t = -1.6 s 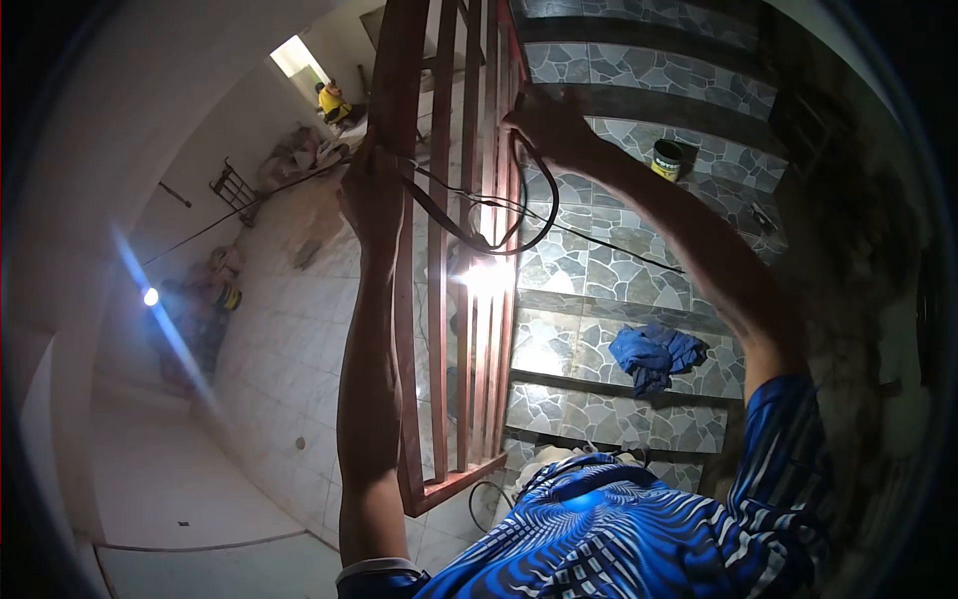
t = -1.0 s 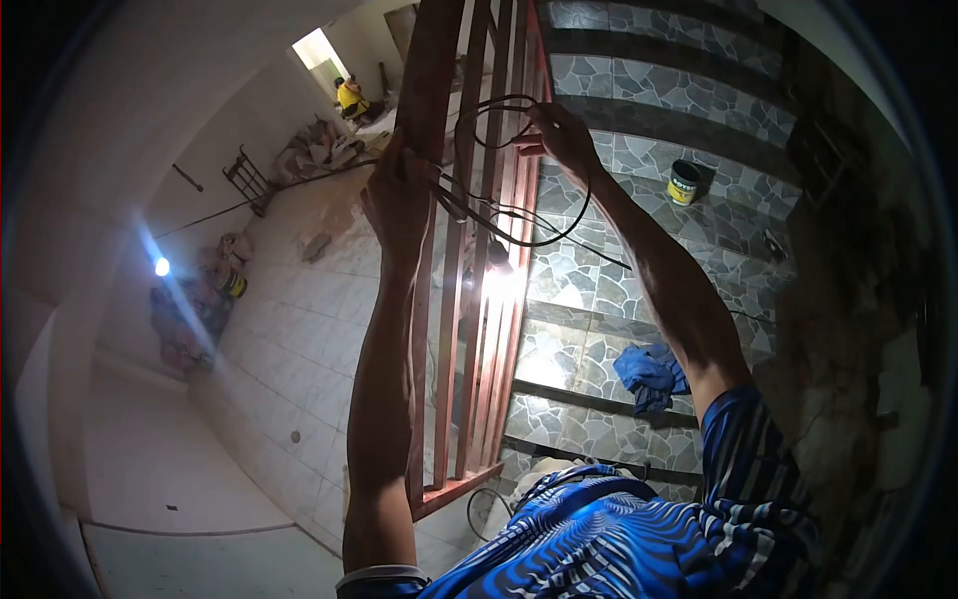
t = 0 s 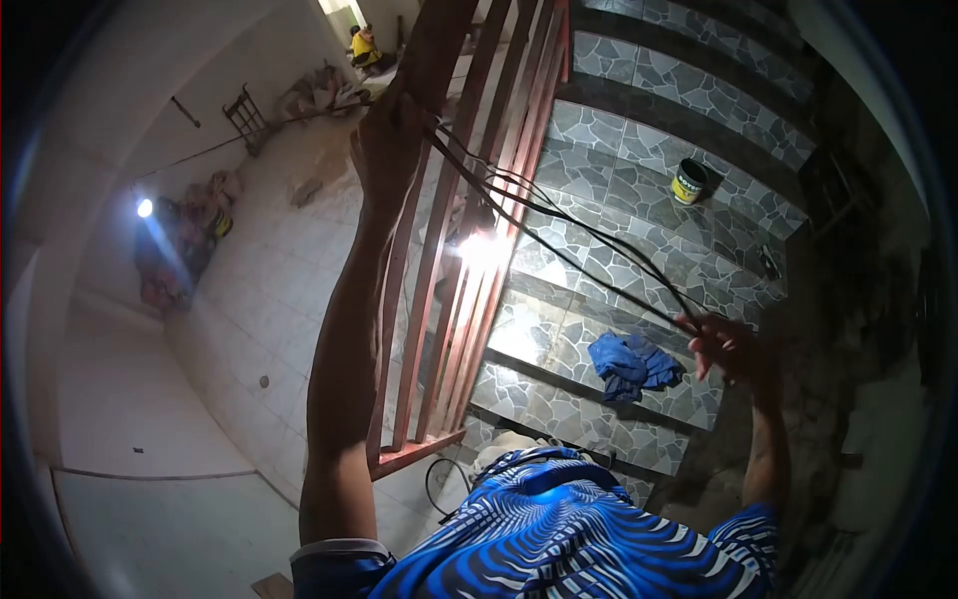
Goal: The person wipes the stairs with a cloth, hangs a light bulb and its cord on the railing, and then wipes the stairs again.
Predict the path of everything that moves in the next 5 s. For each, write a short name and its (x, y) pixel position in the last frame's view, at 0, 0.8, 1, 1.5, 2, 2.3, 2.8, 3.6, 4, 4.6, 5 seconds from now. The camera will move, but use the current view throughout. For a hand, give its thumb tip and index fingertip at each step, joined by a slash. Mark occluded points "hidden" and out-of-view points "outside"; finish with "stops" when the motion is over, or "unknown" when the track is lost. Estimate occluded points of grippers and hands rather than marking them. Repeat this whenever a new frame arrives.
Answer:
black cord with light bulb: (501, 210) (486, 213) (495, 217) (508, 213) (518, 193) (507, 156) (491, 178) (481, 181) (480, 188) (483, 190) (489, 177)
right hand: (692, 351)/(691, 343) (490, 285)/(495, 268) (551, 323)/(559, 321) (593, 311)/(612, 313) (665, 240)/(653, 234) (719, 141)/(705, 132) (568, 133)/(569, 96) (482, 122)/(474, 118) (455, 153)/(463, 155) (463, 185)/(478, 151) (473, 135)/(484, 138)

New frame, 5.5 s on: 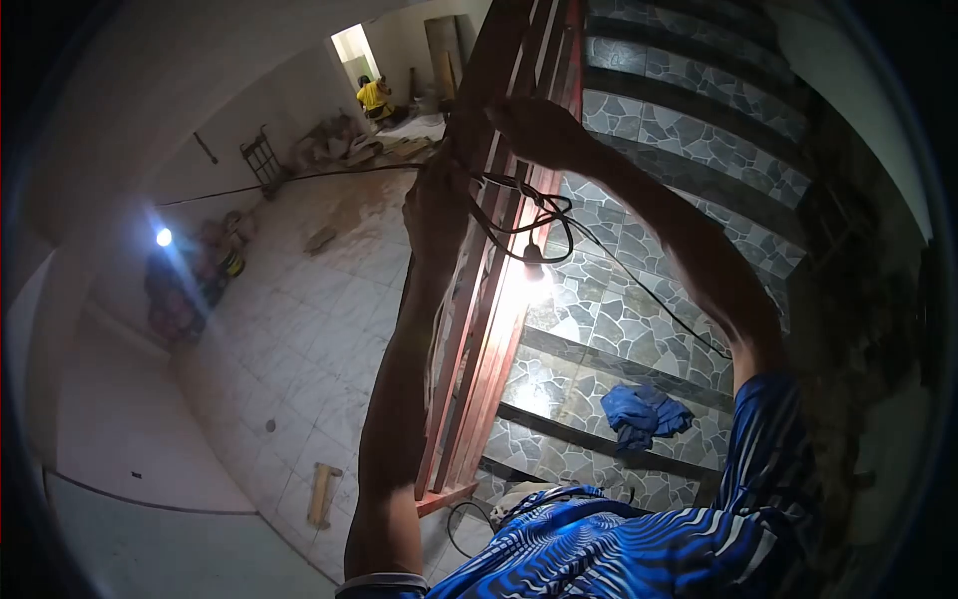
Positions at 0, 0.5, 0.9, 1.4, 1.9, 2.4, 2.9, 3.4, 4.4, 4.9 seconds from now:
black cord with light bulb: (524, 220) (516, 203) (509, 200) (508, 201) (500, 196) (504, 182) (504, 175) (508, 174) (520, 173) (521, 176)
left hand: (457, 163)/(448, 145) (460, 162)/(452, 143) (466, 163)/(461, 150) (465, 156)/(461, 152) (459, 153)/(460, 155) (456, 141)/(455, 148) (462, 146)/(456, 157) (474, 146)/(459, 142) (483, 149)/(451, 139) (486, 150)/(452, 139)
right hand: (503, 125)/(491, 112) (387, 52)/(390, 54) (279, 119)/(265, 118) (518, 216)/(504, 144) (547, 216)/(535, 168) (535, 200)/(537, 144) (537, 191)/(528, 151) (513, 159)/(511, 140) (511, 155)/(496, 159) (505, 152)/(492, 157)

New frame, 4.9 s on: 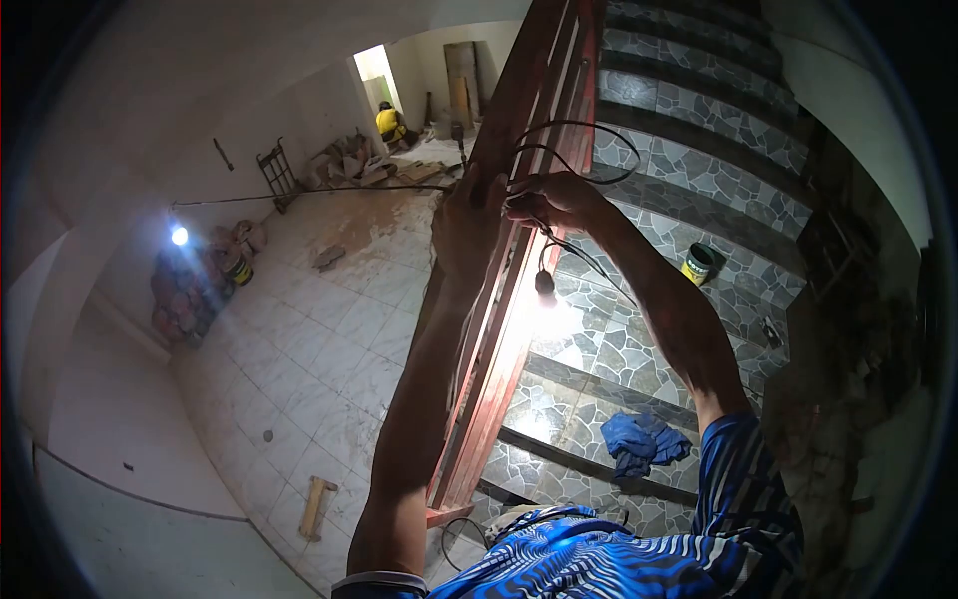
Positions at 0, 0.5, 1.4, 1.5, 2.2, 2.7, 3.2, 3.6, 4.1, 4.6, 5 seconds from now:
black cord with light bulb: (534, 207) (529, 207) (534, 202) (533, 203) (525, 196) (527, 197) (529, 201) (529, 206) (544, 219) (550, 223) (559, 243)
left hand: (504, 182)/(473, 169) (504, 186)/(478, 174) (508, 150)/(496, 148) (504, 147)/(492, 148) (469, 131)/(482, 148) (465, 102)/(474, 107) (462, 125)/(460, 125) (475, 151)/(469, 134) (531, 207)/(533, 195) (539, 202)/(544, 176) (539, 360)/(552, 335)
right hand: (520, 183)/(508, 187) (519, 183)/(512, 185) (524, 178)/(520, 192) (525, 188)/(526, 203) (529, 201)/(531, 219) (545, 219)/(540, 231) (546, 198)/(534, 215) (536, 206)/(536, 221) (542, 215)/(538, 222) (546, 219)/(542, 211) (668, 368)/(669, 357)

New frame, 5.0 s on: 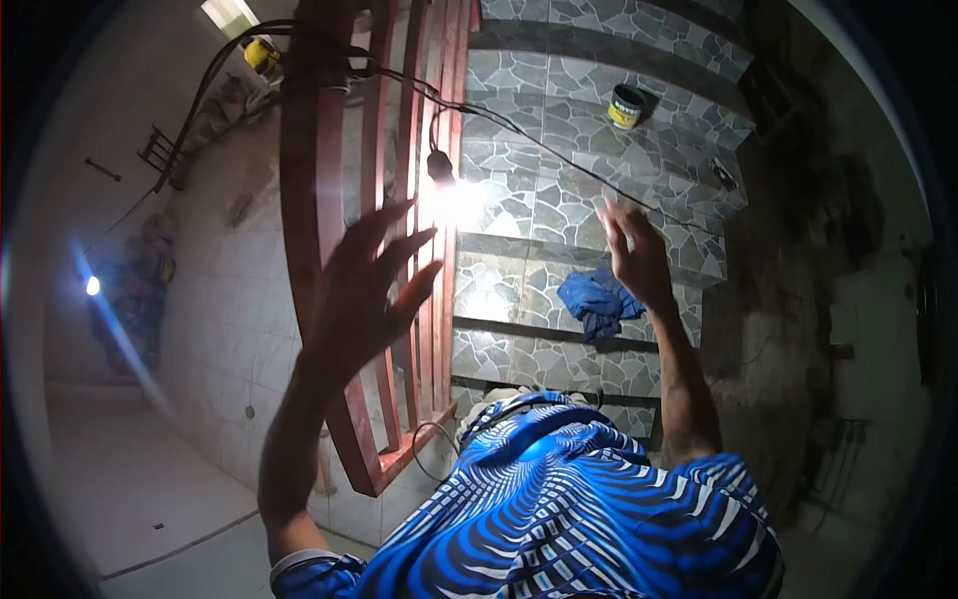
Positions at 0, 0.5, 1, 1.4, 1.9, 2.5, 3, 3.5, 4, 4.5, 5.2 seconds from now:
left hand: (424, 265)/(431, 228) (479, 338)/(477, 327) (471, 368)/(468, 370) (452, 402)/(455, 408) (484, 371)/(483, 376) (468, 420)/(473, 423) (490, 404)/(494, 409) (545, 360)/(551, 366) (588, 330)/(599, 341) (589, 330)/(592, 333) (564, 330)/(568, 334)
right hand: (611, 229)/(610, 215) (626, 471)/(622, 477) (651, 418)/(644, 420) (637, 467)/(632, 469) (655, 464)/(648, 467) (685, 410)/(680, 416) (682, 399)/(679, 404) (635, 326)/(635, 324) (609, 258)/(606, 254) (599, 211)/(595, 207) (604, 227)/(602, 222)

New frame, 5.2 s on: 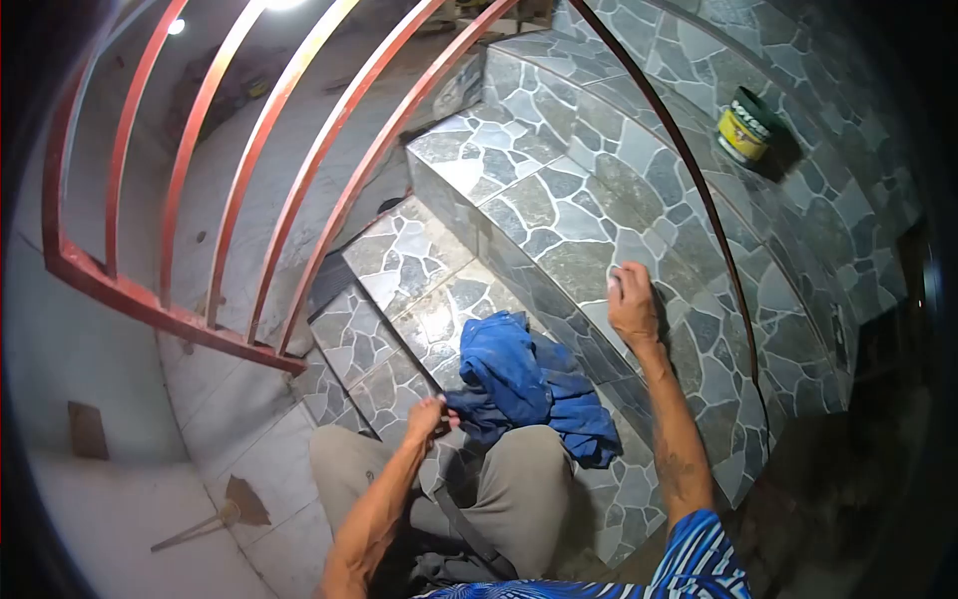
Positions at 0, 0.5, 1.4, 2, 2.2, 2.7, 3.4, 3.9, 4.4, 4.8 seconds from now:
blue cloth: (527, 385) (468, 323) (434, 325) (425, 293) (436, 325) (417, 296) (368, 299) (415, 312) (400, 317) (357, 311)
green and yellow paint can: (747, 127) (747, 127) (747, 127) (747, 127) (747, 127) (747, 127) (747, 127) (747, 130) (709, 106) (470, 273)
left hand: (440, 393)/(445, 402) (339, 182)/(345, 182) (344, 300)/(370, 296) (315, 260)/(377, 236) (376, 277)/(402, 263) (303, 255)/(345, 232) (304, 222)/(293, 190) (421, 283)/(413, 256) (425, 295)/(427, 271) (356, 288)/(355, 269)
right hand: (616, 281)/(619, 271) (624, 281)/(626, 271) (625, 282)/(624, 272) (627, 282)/(626, 272) (627, 282)/(626, 272) (629, 282)/(627, 272) (626, 281)/(628, 271) (752, 110)/(775, 108) (710, 117)/(729, 112) (507, 311)/(511, 293)

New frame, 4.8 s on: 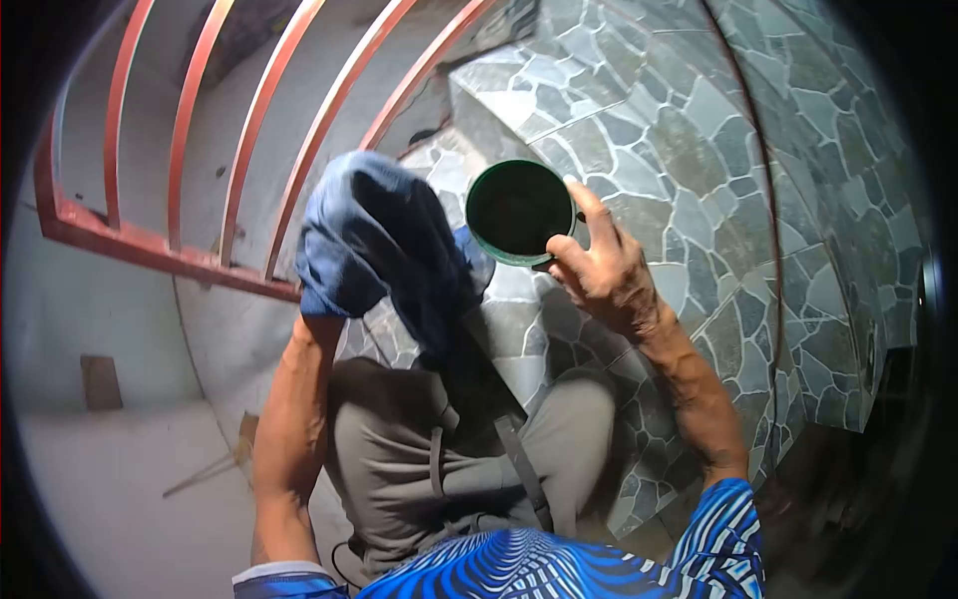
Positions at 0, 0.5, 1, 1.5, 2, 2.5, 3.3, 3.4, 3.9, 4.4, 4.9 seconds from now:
blue cloth: (386, 247) (381, 238) (360, 246) (361, 245) (365, 249) (311, 245) (435, 226) (426, 191) (434, 179) (427, 175) (454, 193)
green and yellow paint can: (519, 213) (499, 307) (505, 216) (500, 234) (502, 265) (503, 217) (693, 224) stops
left hand: (387, 221)/(387, 199) (332, 239)/(332, 227) (327, 239)/(330, 229) (327, 227)/(332, 220) (325, 219)/(333, 214) (316, 223)/(325, 221) (503, 229)/(505, 221) (483, 186)/(483, 178) (488, 182)/(488, 174) (483, 178)/(483, 175) (539, 197)/(540, 187)
right hand: (562, 261)/(570, 241) (502, 309)/(520, 288) (503, 222)/(526, 214) (502, 212)/(525, 215) (496, 273)/(519, 255) (501, 196)/(528, 196) (693, 234)/(708, 218) (691, 234)/(707, 211) (719, 260)/(744, 244) (723, 305)/(740, 303) (722, 303)/(738, 303)

